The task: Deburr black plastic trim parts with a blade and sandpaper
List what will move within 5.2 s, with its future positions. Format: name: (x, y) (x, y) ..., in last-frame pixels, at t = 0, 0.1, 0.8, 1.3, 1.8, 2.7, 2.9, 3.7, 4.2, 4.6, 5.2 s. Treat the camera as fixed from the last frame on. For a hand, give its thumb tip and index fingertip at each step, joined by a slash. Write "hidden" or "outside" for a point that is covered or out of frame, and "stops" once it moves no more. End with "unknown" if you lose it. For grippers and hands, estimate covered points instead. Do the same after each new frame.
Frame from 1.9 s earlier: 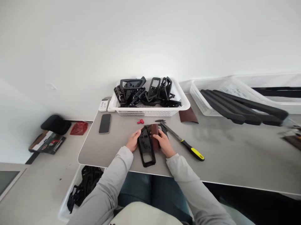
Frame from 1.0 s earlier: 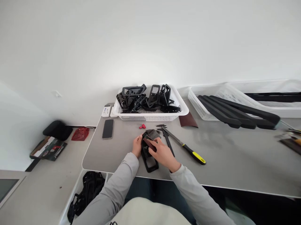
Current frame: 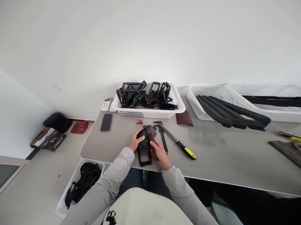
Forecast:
black plastic trim frame: (144, 147) (144, 147) (144, 148) (143, 147) (143, 146) (146, 139) (146, 138) (142, 138) (140, 135) stops
folded maroon sandpaper: (154, 147) (154, 147) (150, 141) (148, 142) (155, 145) (157, 147) (156, 146) (160, 146) (157, 151) (157, 152) (160, 152)
left hand: (144, 135)/(143, 130) (145, 135)/(144, 130) (140, 132)/(140, 131) (140, 132)/(140, 131) (143, 134)/(140, 131) (144, 139)/(142, 135) (150, 144)/(145, 137) (146, 140)/(140, 136) (144, 138)/(139, 137) stops
right hand: (149, 141)/(147, 139) (149, 141)/(148, 139) (146, 141)/(145, 136) (147, 142)/(145, 135) (151, 140)/(149, 135) (151, 143)/(150, 139) (151, 143)/(151, 138) (155, 141)/(153, 139) (153, 149)/(151, 148) (154, 148)/(152, 150) (156, 145)/(152, 145)

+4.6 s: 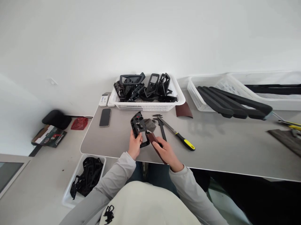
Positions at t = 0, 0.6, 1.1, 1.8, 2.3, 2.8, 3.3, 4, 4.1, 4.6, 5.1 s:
black plastic trim frame: (139, 129) (139, 129) (140, 129) (142, 131) (142, 131) (132, 130) (134, 130) (133, 129) (136, 130) (141, 130) (133, 127)
folded maroon sandpaper: (156, 145) (159, 145) (152, 145) (159, 143) (161, 141) (153, 145) (153, 145) (161, 148) (163, 144) (159, 143) (157, 144)
left hand: (143, 131)/(138, 131) (141, 131)/(137, 131) (148, 137)/(139, 132) (143, 137)/(145, 139) (147, 140)/(146, 138) (143, 136)/(143, 134) (144, 137)/(145, 137) (142, 135)/(142, 136) (140, 135)/(141, 135) (148, 141)/(143, 135) (145, 137)/(143, 136)
right hand: (154, 142)/(151, 143) (155, 138)/(152, 139) (149, 142)/(147, 137) (155, 141)/(153, 136) (158, 138)/(156, 134) (150, 147)/(145, 140) (152, 147)/(146, 142) (156, 143)/(153, 141) (158, 136)/(157, 136) (153, 138)/(155, 137) (154, 140)/(150, 138)

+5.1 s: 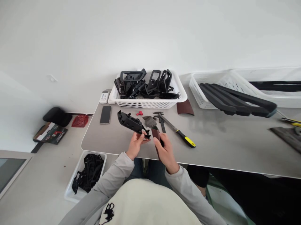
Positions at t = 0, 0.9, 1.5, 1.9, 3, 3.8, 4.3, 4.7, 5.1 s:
black plastic trim frame: (134, 124) (138, 125) (139, 127) (139, 126) (140, 125) (141, 125) (141, 125) (139, 126) (139, 125)
folded maroon sandpaper: (158, 141) (161, 142) (157, 142) (154, 143) (155, 147) (154, 148) (154, 148) (160, 146) (154, 146)
left hand: (145, 134)/(143, 133) (143, 133)/(142, 131) (146, 137)/(142, 130) (144, 132)/(143, 130) (141, 133)/(136, 126) (143, 137)/(140, 132) (143, 136)/(140, 131) (141, 135)/(135, 132) (138, 131)/(136, 134)
right hand: (154, 137)/(151, 135) (156, 134)/(155, 132) (151, 135)/(151, 134) (150, 143)/(147, 140) (150, 140)/(148, 138) (149, 140)/(145, 140) (148, 140)/(144, 139) (157, 136)/(153, 138) (150, 140)/(147, 137)

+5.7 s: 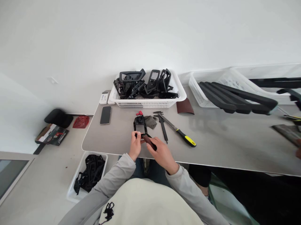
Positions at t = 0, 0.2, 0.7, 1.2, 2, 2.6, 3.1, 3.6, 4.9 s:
black plastic trim frame: (140, 126) (140, 126) (140, 126) (140, 127) (141, 129) (146, 140) (145, 143) (144, 145) (143, 147)
folded maroon sandpaper: (151, 143) (152, 143) (157, 145) (154, 145) (156, 141) (157, 145) (151, 142) (147, 144) (153, 140)
left hand: (139, 131)/(139, 134) (141, 132)/(138, 134) (143, 133)/(137, 133) (143, 133)/(137, 135) (146, 136)/(137, 137) (138, 133)/(134, 131) unknown
right hand: (148, 144)/(144, 138) (148, 143)/(144, 138) (153, 137)/(150, 135) (149, 137)/(145, 138) (153, 134)/(152, 134) (151, 146)/(150, 134) (149, 144)/(146, 136) (147, 145)/(142, 137) (149, 142)/(146, 134)

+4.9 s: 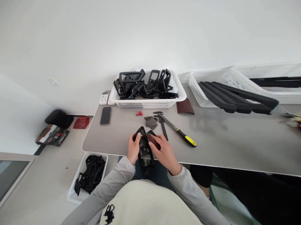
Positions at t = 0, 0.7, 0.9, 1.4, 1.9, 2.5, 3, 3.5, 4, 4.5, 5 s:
black plastic trim frame: (143, 147) (139, 144) (137, 141) (133, 134) (144, 120) (143, 107) (143, 105) (143, 109) (145, 104) (139, 103) (144, 106)
folded maroon sandpaper: (153, 141) (155, 133) (150, 130) (156, 136) stops
worn gray sandpaper piece: (150, 122) (150, 122) (150, 122) (155, 115) (144, 98) (150, 63) (148, 63) (146, 63) (143, 90) (143, 95) (147, 73)
left hand: (139, 133)/(138, 134) (135, 130)/(133, 133) (128, 128)/(131, 130) (127, 121)/(133, 122) (137, 106)/(143, 109) (143, 96)/(148, 96) (145, 97)/(146, 96) (145, 98)/(150, 97) (142, 95)/(146, 96) (133, 92)/(141, 94) (141, 95)/(148, 97)
right hand: (149, 143)/(146, 134) (152, 136)/(151, 128) (148, 131)/(147, 124) (154, 115)/(153, 114) (143, 110)/(142, 105) (156, 96)/(153, 92) (148, 109)/(144, 111) (157, 96)/(153, 93) (145, 110)/(141, 112) (149, 114)/(143, 116) (151, 103)/(147, 99)

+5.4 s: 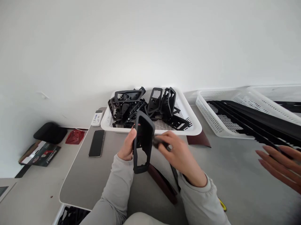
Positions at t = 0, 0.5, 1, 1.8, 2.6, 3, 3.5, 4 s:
worn gray sandpaper piece: (160, 142) (148, 145) (168, 129) (171, 130) (154, 137) (171, 130) (167, 130) (163, 135)
left hand: (137, 129)/(144, 125) (137, 127)/(144, 121) (139, 128)/(142, 129) (149, 132)/(147, 139) (143, 127)/(143, 133) (141, 125)/(143, 134) (140, 125)/(144, 132) (139, 123)/(143, 130)
right hand: (160, 144)/(154, 144) (146, 143)/(145, 140) (169, 128)/(165, 131) (167, 129)/(164, 124) (155, 136)/(150, 133) (168, 129)/(166, 127) (165, 130)/(164, 129) (158, 134)/(158, 134)

